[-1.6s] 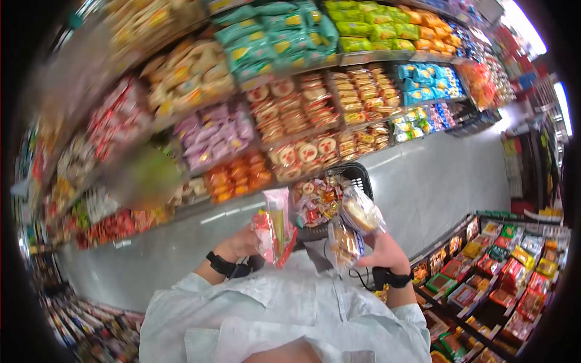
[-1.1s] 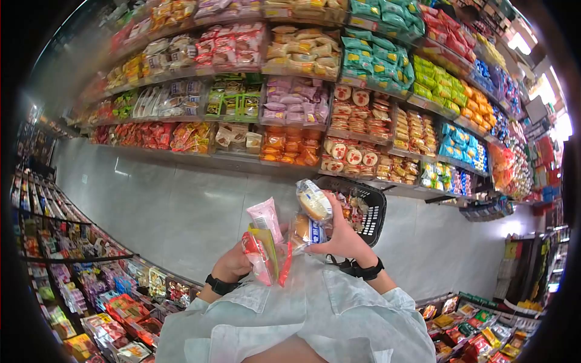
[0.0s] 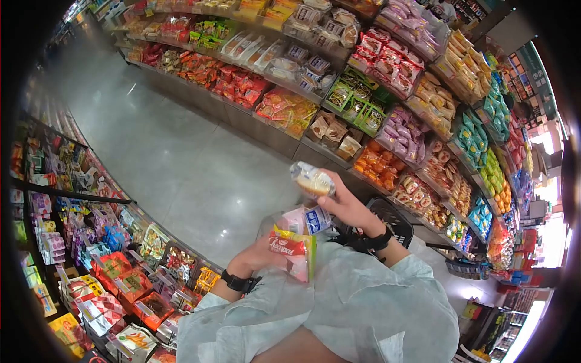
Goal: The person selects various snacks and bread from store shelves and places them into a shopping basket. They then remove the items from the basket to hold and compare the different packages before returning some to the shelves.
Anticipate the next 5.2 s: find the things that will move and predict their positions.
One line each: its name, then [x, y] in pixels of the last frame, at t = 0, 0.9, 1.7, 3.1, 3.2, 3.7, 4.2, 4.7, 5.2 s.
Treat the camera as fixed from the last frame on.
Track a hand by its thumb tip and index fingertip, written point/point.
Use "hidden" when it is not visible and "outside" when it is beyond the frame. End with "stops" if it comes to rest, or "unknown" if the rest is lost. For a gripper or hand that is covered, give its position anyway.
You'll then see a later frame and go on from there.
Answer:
clear-wrapped bread with blue label: [312, 179] [313, 73] [308, 86] stops
clear-wrapped bread with blue label: [313, 220] [263, 114] [251, 63] [254, 70] [255, 71] [271, 65] [300, 68] [318, 74] [316, 77]
pink-purple snack packet: [292, 222] [243, 103] [230, 44] [237, 50] [238, 51] [252, 44] [262, 34] [255, 36] [255, 38]
green and yellow snack packet: [306, 250] [258, 118] [229, 55] [240, 63] [241, 64] [251, 57] [261, 44] [257, 47] [258, 49]
red Chocopai packet: [290, 251] [251, 124] [219, 55] [230, 62] [231, 63] [240, 55] [251, 42] [246, 44] [246, 47]
left hand: [288, 265]/[298, 233] [249, 120]/[252, 119] [213, 48]/[233, 59] [225, 53]/[235, 64] [225, 55]/[235, 64] [237, 51]/[251, 57] [249, 32]/[267, 47] [244, 36]/[260, 50] [245, 39]/[259, 53]
right hand: [318, 201]/[317, 172] [315, 67]/[322, 71] [309, 87]/[316, 79] [303, 84]/[305, 73] [302, 84]/[305, 75] [302, 49]/[302, 48] [305, 53]/[310, 49] [318, 65]/[330, 65] [320, 69]/[332, 67]

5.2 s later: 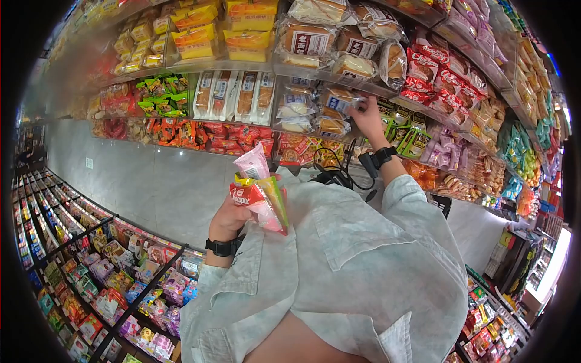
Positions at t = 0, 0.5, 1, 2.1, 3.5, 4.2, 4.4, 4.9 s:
pink-purple snack packet: [252, 164] [253, 161] [246, 155] [299, 163] [392, 226] [436, 269] [437, 268] [449, 255]
green and yellow snack packet: [273, 199] [274, 197] [270, 187] [297, 196] [315, 229] [385, 261] [392, 270] [413, 253]
red Chocopai packet: hidden hidden hidden [290, 218] [295, 249] [369, 278] [377, 286] [396, 267]
red Chocopai packet: [255, 204] [256, 200] [254, 193] [273, 199] [297, 228] [376, 262] [383, 269] [404, 249]
left hand: [252, 218]/[270, 174] [253, 215]/[269, 172] [245, 204]/[262, 168] [275, 212]/[283, 168] [288, 225]/[300, 218] [373, 263]/[376, 255] [381, 271]/[383, 264] [403, 249]/[406, 244]
right hand: [347, 109]/[362, 93] [348, 109]/[353, 97] [314, 131]/[310, 112] [311, 175]/[299, 156] [411, 232]/[404, 215] [451, 274]/[446, 265] [451, 272]/[447, 265] [463, 260]/[459, 249]

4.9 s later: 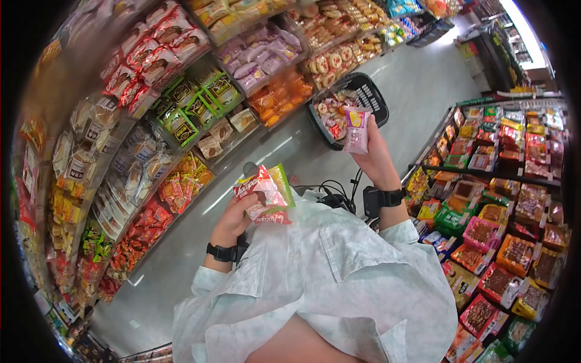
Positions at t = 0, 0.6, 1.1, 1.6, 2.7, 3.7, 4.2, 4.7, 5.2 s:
pink-purple snack packet: [357, 130] [302, 84] [267, 62] [267, 69] [271, 60] stops
green and yellow snack packet: [281, 184] [237, 153] [243, 112] [252, 109] [209, 222] [173, 126] [169, 135] [158, 165] [166, 198]
red Chocopai packet: [273, 215] [243, 186] [261, 143] [274, 135] [240, 212] [211, 186] [194, 173] [169, 195] [162, 178]
red Chocopai packet: [260, 192] [221, 167] [233, 129] [246, 124] [211, 238] [188, 205] [177, 205] [155, 227] [150, 217]
left hand: [254, 195]/[260, 185] [214, 169]/[221, 160] [227, 132]/[231, 128] [240, 128]/[242, 124] [207, 245]/[206, 229] [184, 212]/[185, 201] [173, 210]/[173, 197] [152, 233]/[151, 221] [150, 223]/[148, 208]
right hand: [372, 116]/[351, 113] [302, 79]/[301, 68] [276, 56]/[269, 45] [276, 59]/[267, 51] [218, 217]/[205, 208] [170, 113]/[169, 112] [161, 133]/[160, 136] [148, 175]/[152, 172] [155, 203]/[155, 190]

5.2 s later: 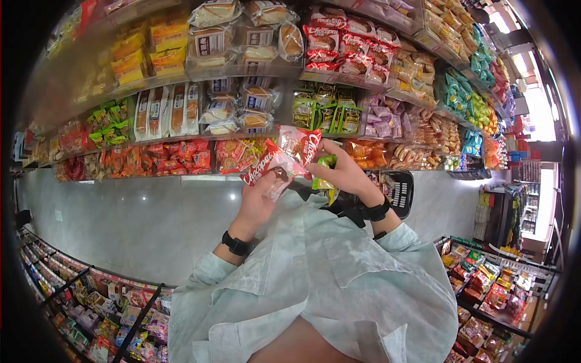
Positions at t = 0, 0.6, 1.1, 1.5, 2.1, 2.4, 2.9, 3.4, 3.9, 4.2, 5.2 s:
green and yellow snack packet: [323, 174] [334, 129] [351, 61] [348, 60] [331, 72] [336, 84] [359, 107] [380, 69] [374, 63] [383, 69] [322, 187]
red Chocopai packet: [299, 147] [298, 120] [328, 56] stops
red Chocopai packet: [272, 171] [288, 165] [276, 163] [261, 165] [236, 174] [248, 171] [313, 100] [340, 42] [329, 39] stops
left hand: [269, 175]/[276, 161] [298, 161]/[293, 139] [282, 156]/[279, 140] [265, 161]/[266, 148] [228, 177]/[237, 166] [234, 169]/[248, 163] [324, 98]/[317, 86] [356, 41]/[339, 25] [338, 45]/[333, 34] [348, 58]/[343, 44] [312, 184]/[311, 181]
right hand: [308, 168]/[308, 156] [321, 121]/[315, 109] [344, 61]/[346, 47] [340, 61]/[342, 49] [323, 70]/[327, 51] [323, 82]/[327, 71] [348, 100]/[341, 87] [374, 57]/[372, 43] [369, 54]/[369, 37] [381, 50]/[373, 50] [323, 172]/[322, 166]

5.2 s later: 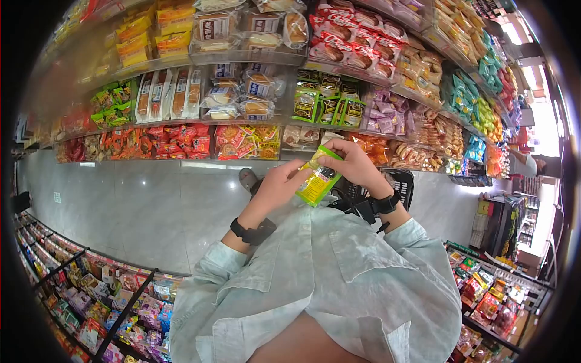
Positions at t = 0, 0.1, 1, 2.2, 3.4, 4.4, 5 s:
green and yellow snack packet: [319, 177] [324, 180] [337, 226] [277, 220] [358, 106] [356, 114] [356, 114]
left hand: [308, 173]/[307, 170] [316, 177]/[314, 175] [342, 238]/[341, 233] [278, 241]/[266, 221] [365, 104]/[351, 91] [241, 211]/[241, 213] [275, 215]/[272, 216]
right hand: [320, 161]/[319, 155] [328, 166]/[329, 163] [360, 221]/[357, 217] [292, 239]/[283, 229] [381, 110]/[378, 102] [403, 230]/[403, 229] [385, 282]/[383, 283]

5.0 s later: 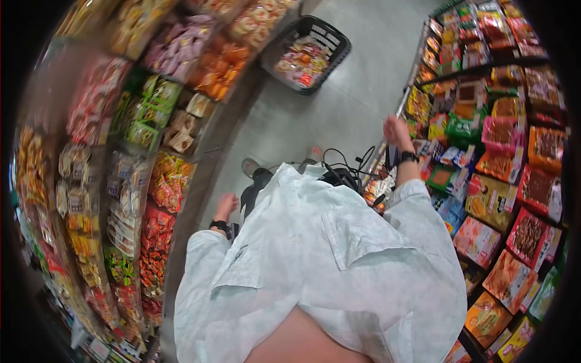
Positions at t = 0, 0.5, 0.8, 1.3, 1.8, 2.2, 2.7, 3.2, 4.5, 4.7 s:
left hand: [233, 192]/[236, 194] [425, 135]/[432, 119] [402, 113]/[405, 100] [324, 68]/[321, 59] [315, 22]/[313, 14] outside [373, 11]/[375, 4] [342, 3]/outside [327, 33]/[321, 33] [307, 69]/[300, 71]
right hand: [388, 116]/[388, 119] [507, 26]/[502, 14] unknown

